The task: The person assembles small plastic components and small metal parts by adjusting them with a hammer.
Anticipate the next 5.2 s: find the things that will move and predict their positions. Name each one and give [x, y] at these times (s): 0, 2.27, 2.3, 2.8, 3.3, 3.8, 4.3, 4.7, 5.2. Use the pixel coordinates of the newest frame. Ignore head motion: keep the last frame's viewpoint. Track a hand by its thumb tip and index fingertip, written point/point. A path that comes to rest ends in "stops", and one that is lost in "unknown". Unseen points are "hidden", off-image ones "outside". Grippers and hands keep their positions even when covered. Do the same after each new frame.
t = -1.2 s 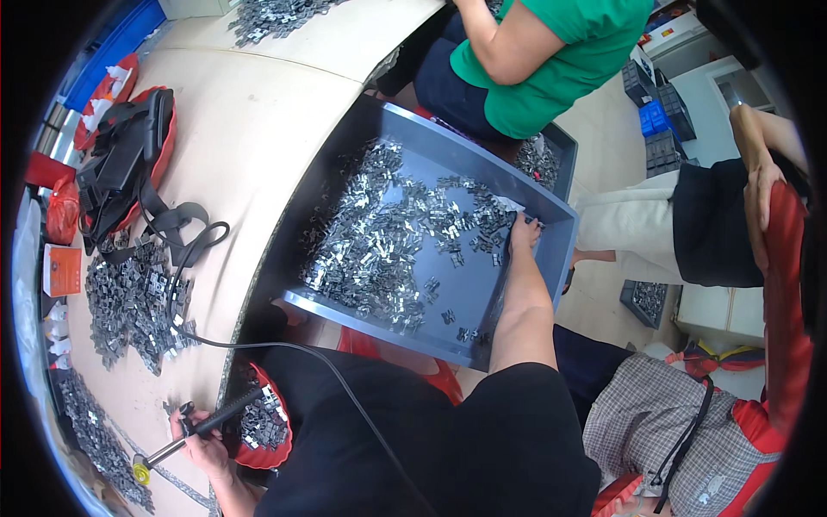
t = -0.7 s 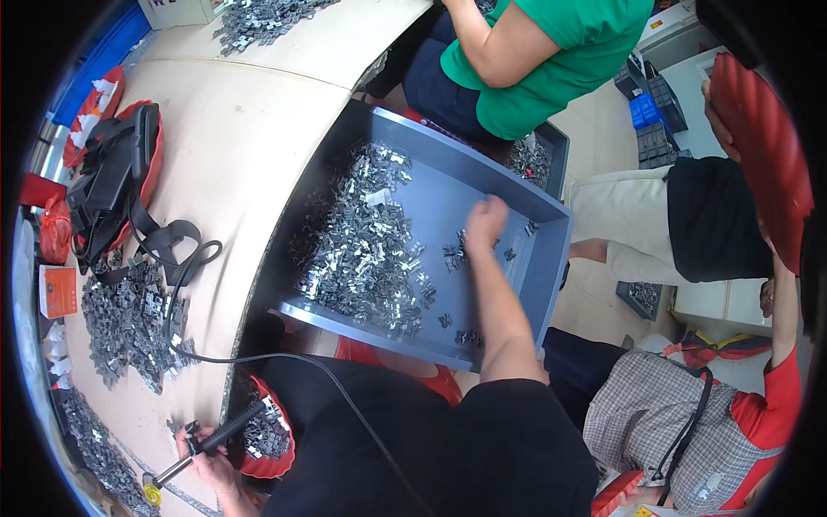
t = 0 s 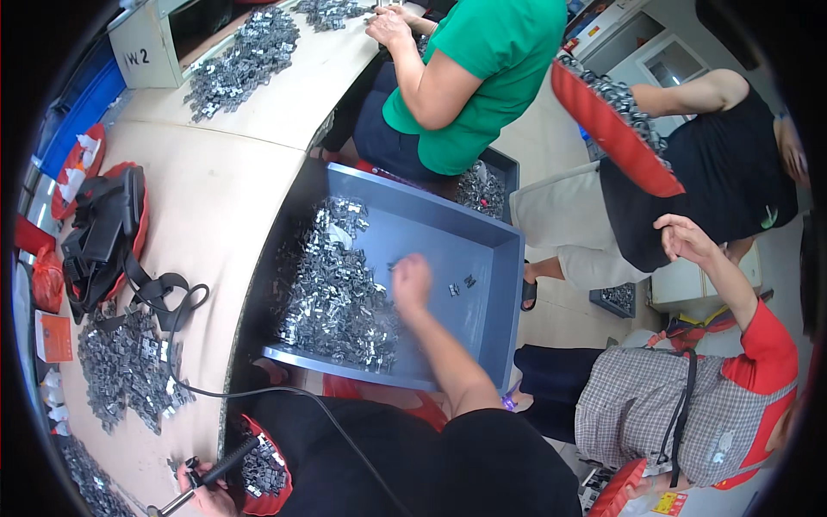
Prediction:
hammer with yellow tip and black handle: [200, 482] [198, 485] [197, 483] [200, 468] [190, 456] [187, 452] [186, 453] [188, 459] [192, 457]
left hand: [185, 476]/[186, 462] [189, 473]/[184, 458] [190, 474]/[183, 459] [199, 464]/[183, 446] [176, 450]/[173, 433] [174, 448]/[169, 429] [176, 451]/[168, 430] [176, 454]/[173, 440] [180, 460]/[171, 435]
right hand: [397, 270]/[404, 261] [385, 283]/[393, 273] [393, 287]/[401, 277] [363, 299]/[368, 286] [423, 306]/[426, 293] [398, 324]/[398, 321] [391, 343]/[388, 334] [427, 312]/[445, 300] [424, 325]/[420, 329]

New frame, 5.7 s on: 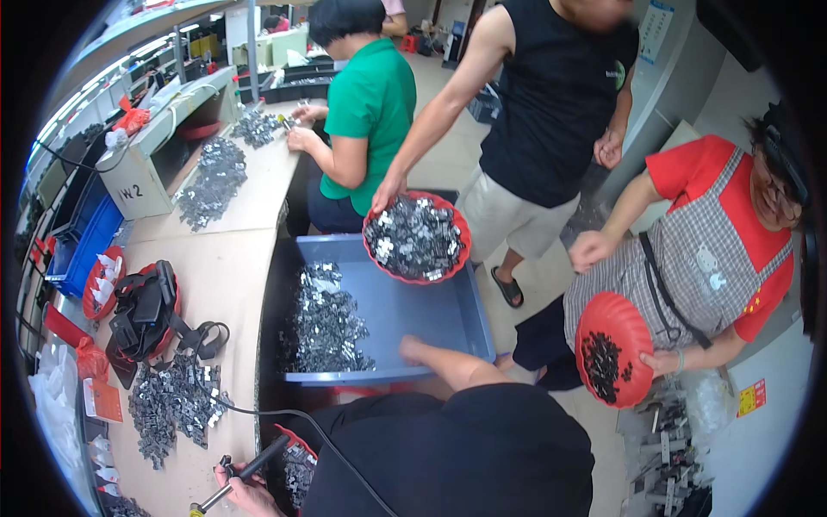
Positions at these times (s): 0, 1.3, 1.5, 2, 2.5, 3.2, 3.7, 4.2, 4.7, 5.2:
hammer with yellow tip and black handle: [240, 477] [237, 479] [238, 481] [237, 483] [239, 481] [243, 486] [245, 477] [258, 462] [251, 409] [259, 417]
left hand: [228, 473]/[221, 463] [228, 475]/[219, 464] [228, 476]/[220, 464] [229, 480]/[219, 466] [224, 478]/[223, 468] [234, 481]/[228, 470] [236, 467]/[233, 459] [261, 453]/[245, 437] [248, 495]/[223, 493] [255, 470]/[231, 472]
right hand: [404, 357]/[406, 361] [415, 342]/[418, 329] [419, 342]/[418, 330] [412, 351]/[410, 340] [418, 335]/[415, 317] [376, 322]/[370, 303] [392, 325]/[389, 308] [307, 446]/[271, 422] [296, 422]/[280, 416] [303, 420]/[288, 409]

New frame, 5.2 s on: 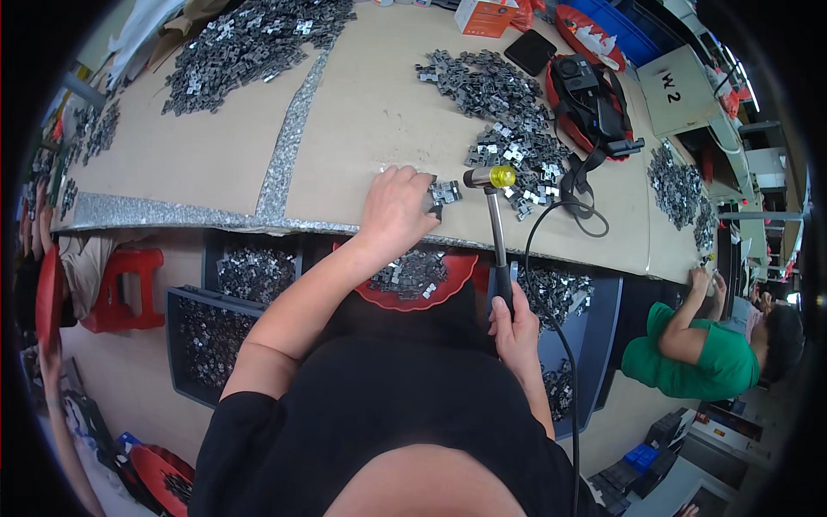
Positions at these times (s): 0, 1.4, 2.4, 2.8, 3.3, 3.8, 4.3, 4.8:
hammer with yellow tip and black handle: [499, 243] [572, 227] [571, 134] [508, 100] [530, 131] [469, 154] [488, 235] [461, 241]
small metal hinge part: hidden hidden hidden hidden hidden [397, 173] [408, 190] [408, 196]
left hand: [430, 217]/[429, 185] [410, 272]/[421, 245] [541, 122]/[544, 109] [495, 94]/[496, 90] [410, 107]/[418, 77] [389, 195]/[386, 169] [391, 217]/[396, 178] [404, 222]/[398, 165]
right hand: [497, 302]/[504, 280] [545, 265]/[544, 251] [550, 158]/[555, 151] [487, 124]/[504, 111] [508, 166]/[512, 155] [459, 197]/[454, 178] [492, 289]/[495, 267] [480, 299]/[489, 271]

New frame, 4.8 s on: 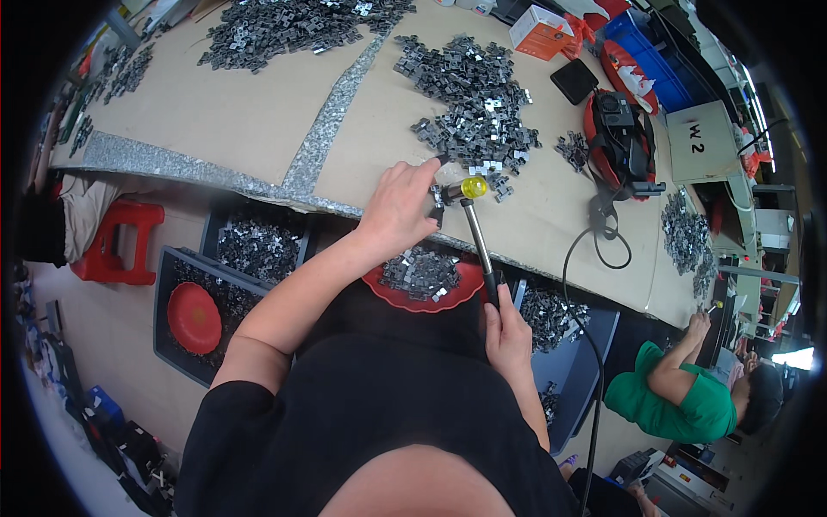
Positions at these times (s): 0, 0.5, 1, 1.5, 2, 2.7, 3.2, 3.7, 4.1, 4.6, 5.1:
hammer with yellow tip and black handle: [482, 251] [496, 254] [544, 259] [533, 263] [514, 266] [507, 264] [544, 268] [537, 269] [520, 262] [503, 257] [486, 257]
small metal hinge part: hidden hidden [499, 189] [463, 180] [457, 205] [469, 202] [472, 205] [461, 261] hidden hidden hidden
small metal hinge part: hidden hidden hidden hidden hidden hidden hidden hidden [432, 138] [427, 137] [445, 199]
left hand: [431, 222]/[438, 164] [431, 222]/[437, 162] [474, 221]/[491, 196] [443, 212]/[463, 193] [438, 233]/[455, 210] [447, 217]/[468, 178] [445, 223]/[461, 176] [431, 270]/[460, 246] [416, 149]/[429, 128] [408, 154]/[421, 133] [422, 201]/[444, 176]
right hand: [490, 311]/[504, 285] [499, 318]/[512, 294] [526, 312]/[545, 290] [518, 316]/[536, 293] [505, 324]/[521, 299] [502, 325]/[516, 303] [524, 329]/[545, 308] [517, 327]/[533, 306] [507, 321]/[522, 298] [496, 316]/[510, 294] [491, 315]/[505, 291]

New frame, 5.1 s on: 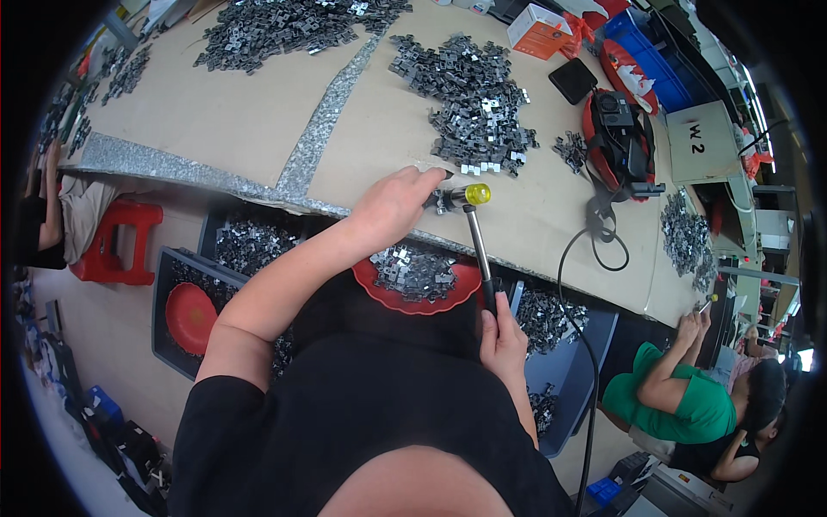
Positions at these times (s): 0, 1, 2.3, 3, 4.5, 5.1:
hammer with yellow tip and black handle: [482, 258] [531, 265] [473, 241] [543, 256] [503, 260] [539, 263]
small metal hinge part: [441, 200] [439, 269] hidden hidden hidden hidden
left hand: [418, 202]/[440, 177] [423, 270]/[446, 241] [416, 207]/[429, 155] [437, 215]/[459, 192] [438, 210]/[458, 169] [478, 189]/[487, 182]
right hand: [487, 317]/[501, 293] [516, 321]/[532, 300] [483, 305]/[494, 282] [524, 313]/[543, 290] [499, 321]/[516, 299] [523, 317]/[542, 294]

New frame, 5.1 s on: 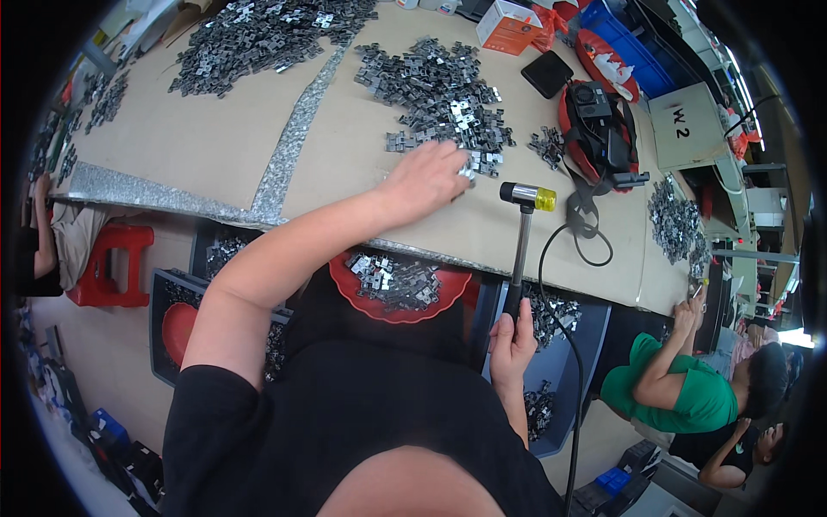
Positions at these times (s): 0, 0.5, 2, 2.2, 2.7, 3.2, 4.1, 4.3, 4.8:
hammer with yellow tip and black handle: [519, 264] [506, 266] [484, 271] [529, 268] [502, 265] [501, 264] [468, 267] [477, 266] [522, 266]
small metal hinge part: [470, 165] [456, 206] [448, 211] [451, 213] hidden hidden hidden hidden hidden
small metal hinge part: hidden [399, 141] [399, 141] [399, 141] [396, 140] [406, 163] [425, 209] [428, 208] hidden
left hand: [450, 193]/[459, 185] [432, 216]/[457, 191] [427, 223]/[444, 181] [425, 223]/[445, 183] [391, 151]/[397, 124] [417, 223]/[424, 214] [416, 224]/[428, 181] [414, 225]/[427, 181] unknown
right hand: [506, 319]/[524, 294] [497, 322]/[515, 298] [485, 330]/[498, 312] [505, 332]/[524, 309] [493, 325]/[510, 300] [494, 324]/[509, 299] [478, 325]/[488, 303] [483, 327]/[493, 304] [504, 326]/[520, 304]

